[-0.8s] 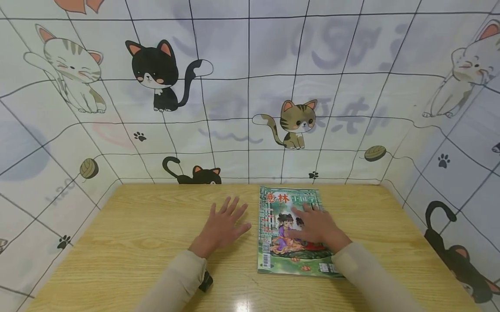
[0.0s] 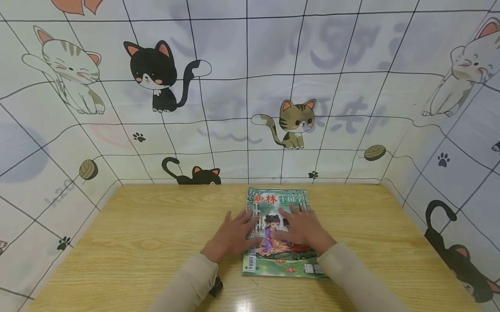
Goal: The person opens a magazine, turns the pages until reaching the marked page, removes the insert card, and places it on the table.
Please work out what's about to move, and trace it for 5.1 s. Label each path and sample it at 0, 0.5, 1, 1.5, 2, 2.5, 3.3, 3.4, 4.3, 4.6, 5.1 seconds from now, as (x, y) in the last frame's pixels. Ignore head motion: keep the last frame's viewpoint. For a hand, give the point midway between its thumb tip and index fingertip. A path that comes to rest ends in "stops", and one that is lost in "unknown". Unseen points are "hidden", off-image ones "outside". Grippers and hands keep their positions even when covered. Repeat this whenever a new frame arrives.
left hand: (263, 228) (261, 229) (260, 230) (261, 230) (260, 230) (261, 229) (278, 249) (280, 253) (281, 254) (289, 248) (290, 244)
right hand: (278, 220) (276, 220) (278, 223) (294, 239) (307, 251) (310, 254) (308, 252) (308, 251) (310, 242) (309, 237) (311, 225)

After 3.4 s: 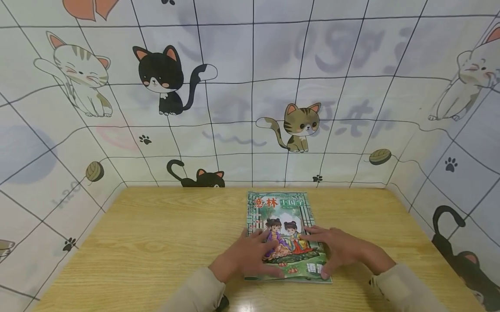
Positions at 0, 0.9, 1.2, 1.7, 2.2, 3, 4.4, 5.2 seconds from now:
green illustrated magazine: (283, 235) (283, 235) (282, 235) (284, 235) (283, 235) (281, 235) (260, 233) (258, 234)
left hand: (284, 257) (286, 258) (294, 252) (295, 248) (290, 244) (271, 250) (256, 244) (257, 246)
right hand: (313, 256) (315, 246) (314, 241) (316, 228) (320, 228) (318, 257) stops

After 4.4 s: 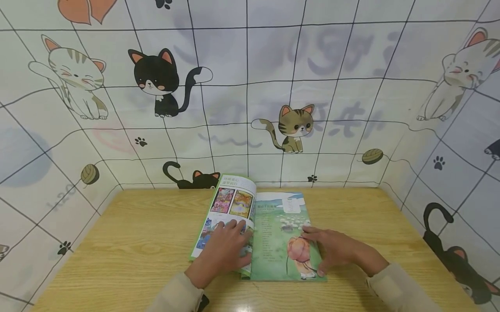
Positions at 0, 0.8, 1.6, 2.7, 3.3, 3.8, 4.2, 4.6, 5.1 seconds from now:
left hand: (252, 243) (253, 246) (255, 245) (259, 251) (265, 242) (263, 251) (254, 259) (257, 255) (255, 255)
right hand: (312, 256) (312, 255) (309, 250) (302, 229) (312, 217) (311, 246) (311, 251) stops

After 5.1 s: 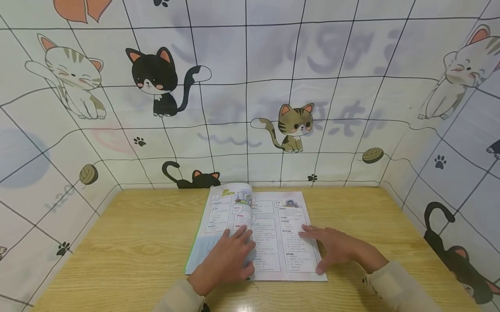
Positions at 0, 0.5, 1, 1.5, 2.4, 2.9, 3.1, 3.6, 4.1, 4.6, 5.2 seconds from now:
left hand: (255, 255) (256, 255) (262, 263) (259, 259) (274, 257) (263, 260) (259, 262) (256, 256) (257, 256) (257, 256) (263, 259)
right hand: (311, 252) (310, 252) (306, 247) (306, 239) (315, 216) (309, 252) unknown

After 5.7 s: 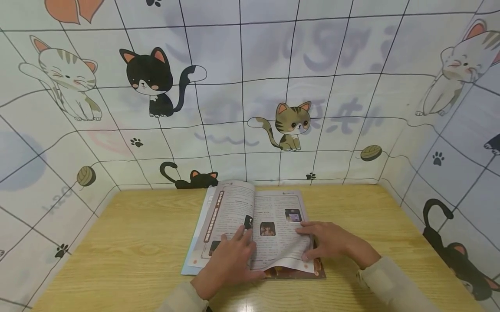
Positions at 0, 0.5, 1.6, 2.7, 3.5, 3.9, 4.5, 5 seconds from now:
left hand: (262, 260) (261, 252) (256, 258) (252, 258) (258, 263) (258, 264) (271, 258) (269, 262)
right hand: (302, 244) (302, 232) (307, 242) (308, 254) (308, 253) (305, 250) (304, 232) (312, 221)

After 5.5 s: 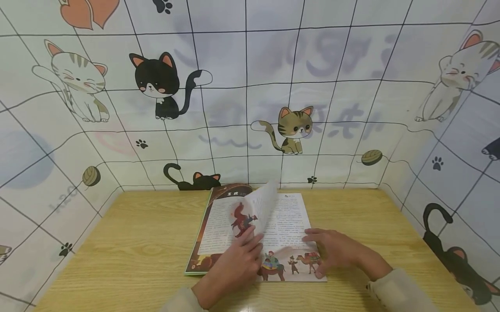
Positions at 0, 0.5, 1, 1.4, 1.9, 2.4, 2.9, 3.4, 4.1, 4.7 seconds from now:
left hand: (260, 260) (254, 258) (252, 259) (252, 260) (252, 261) (257, 264) (261, 267) (258, 268) (269, 251) (265, 260)
right hand: (312, 257) (311, 258) (312, 259) (312, 258) (311, 256) (308, 253) (307, 251) (306, 240) (311, 223) (310, 251)

